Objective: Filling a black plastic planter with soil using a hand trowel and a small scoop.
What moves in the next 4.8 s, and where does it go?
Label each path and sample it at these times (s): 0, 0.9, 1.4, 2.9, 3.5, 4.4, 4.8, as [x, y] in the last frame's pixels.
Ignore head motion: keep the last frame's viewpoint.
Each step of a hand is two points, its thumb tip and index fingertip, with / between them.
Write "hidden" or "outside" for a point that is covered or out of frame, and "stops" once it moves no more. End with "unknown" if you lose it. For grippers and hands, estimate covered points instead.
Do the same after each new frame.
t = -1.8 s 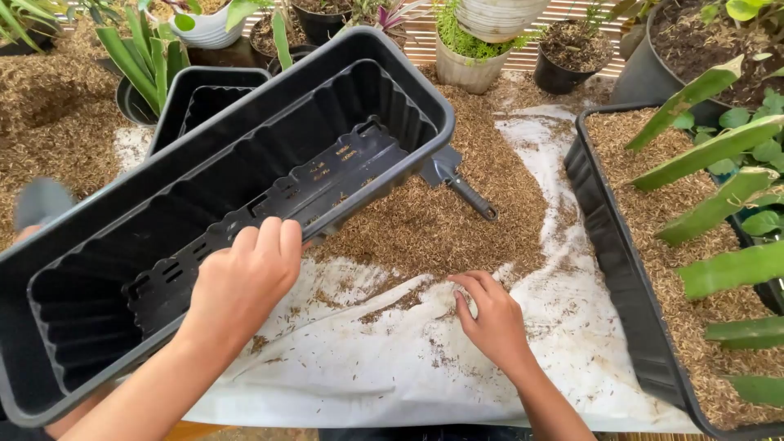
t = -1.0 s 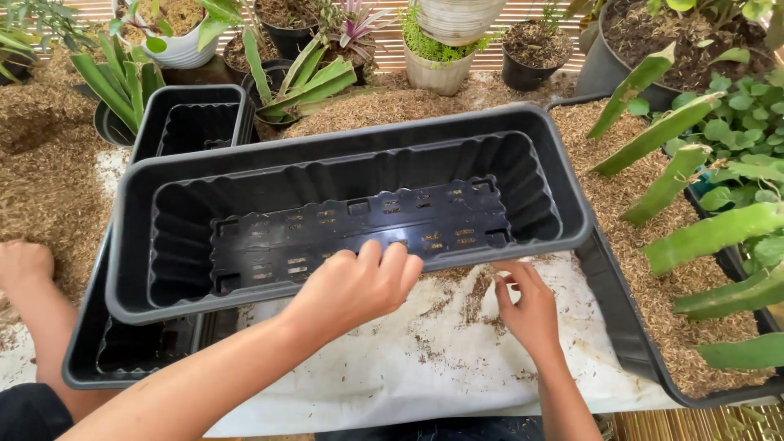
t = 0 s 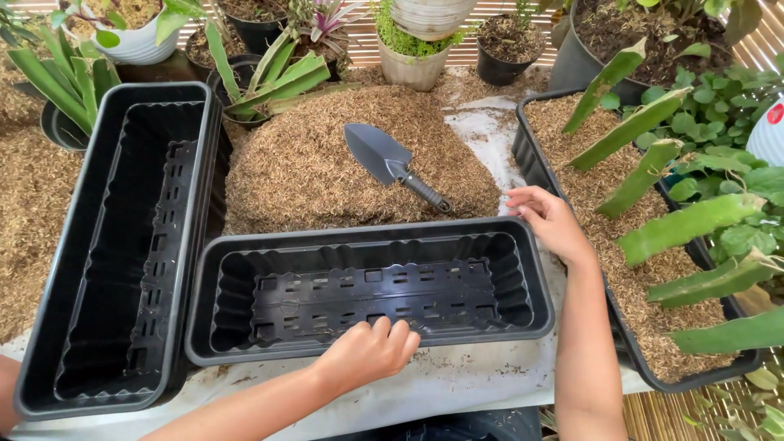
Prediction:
dark gray hand trowel: [391, 163] [381, 158] [454, 118] [428, 115] [424, 121] [451, 124] [450, 142]
left hand: [381, 331]/[386, 355] [396, 234]/[377, 217] [394, 220]/[385, 236] [386, 223]/[366, 240] stops
right hand: [522, 208]/[506, 194] [419, 196]/[423, 179] [472, 148]/[486, 144] [440, 132]/[451, 144] [437, 137]/[451, 153] [473, 127]/[481, 148] [484, 142]/[491, 161]

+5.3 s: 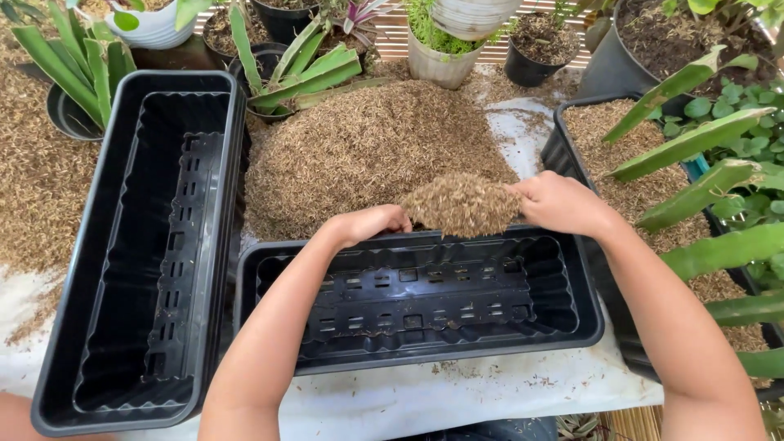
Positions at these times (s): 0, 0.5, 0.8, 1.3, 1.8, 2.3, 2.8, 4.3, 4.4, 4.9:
dark gray hand trowel: [488, 205] [360, 293] [353, 292] [352, 298] [386, 293] [346, 315] [396, 301] [511, 125] [504, 128] [483, 149]
left hand: [412, 220]/[412, 238] [410, 215]/[404, 229] [419, 226]/[407, 236] [419, 232]/[404, 237] [417, 237]/[399, 225] stops
right hand: [521, 201]/[519, 221] [375, 296]/[377, 282] [379, 297]/[387, 280] [371, 303]/[377, 288] [413, 297]/[416, 280] [369, 323]/[381, 309] [422, 306]/[431, 290] [519, 144]/[544, 129] [507, 151]/[532, 132] [491, 162]/[490, 161]

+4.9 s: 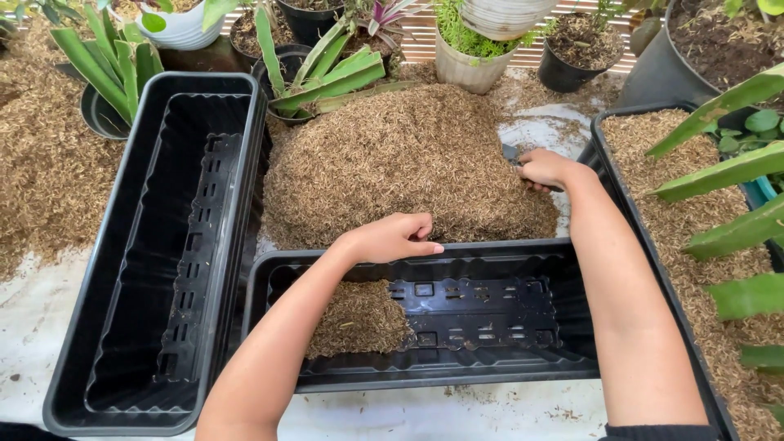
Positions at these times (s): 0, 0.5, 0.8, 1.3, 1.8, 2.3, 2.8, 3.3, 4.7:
dark gray hand trowel: [512, 158] [512, 157] [523, 170] [518, 156] [496, 254] [423, 313] [439, 297] [449, 322] [512, 122]
left hand: [432, 253]/[414, 241] [433, 252]/[414, 242] [434, 255]/[415, 243] [437, 255]/[417, 243] [422, 245]/[409, 240] [439, 243]/[424, 241] [427, 232]/[458, 205] [437, 219]/[438, 209] [408, 208]/[420, 183]
right hand: [520, 173]/[519, 171] [511, 154]/[519, 179] [521, 152]/[526, 176] [539, 146]/[536, 173] [524, 230]/[528, 263] [461, 324]/[462, 295] [470, 306]/[475, 290] [485, 332]/[486, 312] [519, 141]/[537, 134]

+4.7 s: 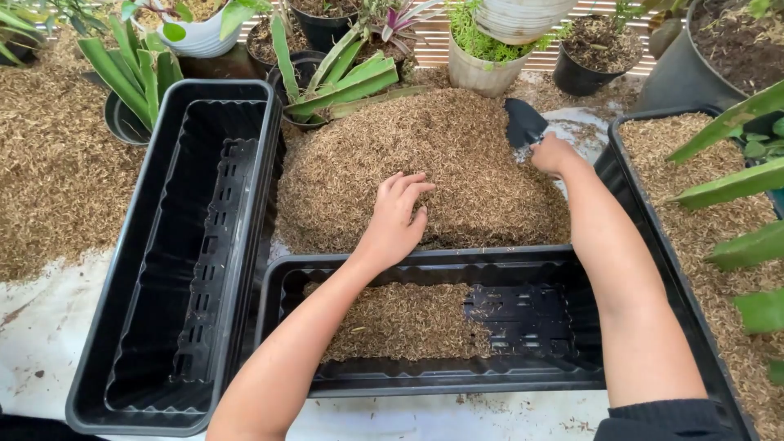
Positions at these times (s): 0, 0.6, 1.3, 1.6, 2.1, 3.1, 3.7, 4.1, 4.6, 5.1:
dark gray hand trowel: [527, 127] [506, 151] [505, 145] [512, 165] [537, 302] [596, 215] [588, 224] [578, 217] [573, 218] [545, 200]
right hand: [533, 147]/[552, 139] [499, 164]/[508, 165] [526, 141]/[516, 155] [547, 157]/[539, 181] [566, 288]/[577, 297] [618, 237]/[640, 240] [612, 231]/[621, 242] [600, 216]/[602, 234] [587, 216]/[594, 240] [545, 191]/[550, 215]

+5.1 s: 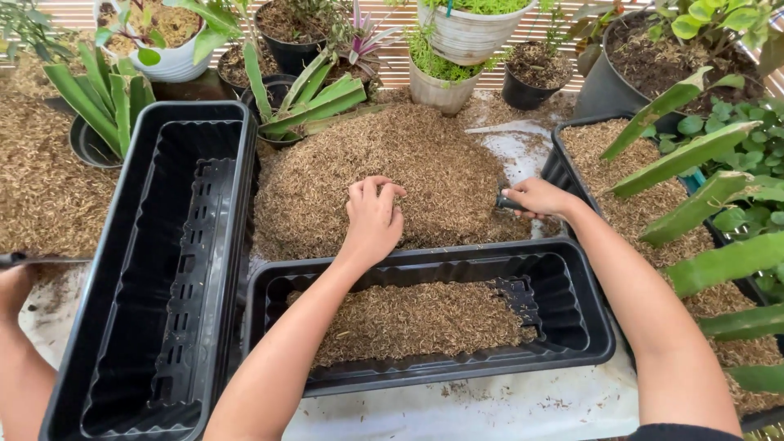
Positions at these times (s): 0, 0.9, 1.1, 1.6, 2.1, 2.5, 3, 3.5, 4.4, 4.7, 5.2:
dark gray hand trowel: [505, 200] [508, 176] [522, 187] [556, 288] [533, 312] [545, 226] [512, 127] [496, 150] [477, 167] [482, 166] [484, 208]
left hand: [395, 213]/[399, 200] [395, 212]/[401, 199] [395, 213]/[401, 199] [394, 210]/[401, 198] [394, 210]/[401, 200] [394, 210]/[401, 200] [395, 213]/[399, 201] [418, 229]/[432, 216] [426, 249]/[418, 252] [424, 258]/[423, 264] [423, 248]/[422, 252]
right hand: [504, 192]/[511, 213] [528, 159]/[522, 180] [545, 179]/[539, 201] [591, 272]/[604, 304] [565, 326]/[565, 302] [583, 246]/[590, 222] [518, 141]/[541, 144] [503, 171]/[517, 166] [490, 152]/[488, 175] [508, 154]/[510, 181] [508, 189]/[530, 221]

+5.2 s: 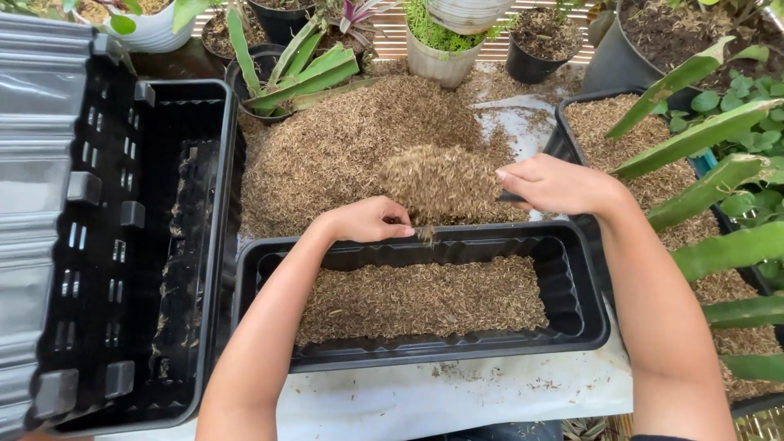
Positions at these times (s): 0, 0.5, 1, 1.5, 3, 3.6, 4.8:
dark gray hand trowel: [475, 190] [378, 294] [350, 314] [337, 319] [473, 96] [475, 118] [473, 162]
right hand: [502, 170]/[523, 204] [409, 281]/[425, 286] [384, 313]/[394, 299] [364, 322]/[380, 317] [488, 112]/[516, 106] [475, 143]/[491, 144] [499, 154]/[486, 169]

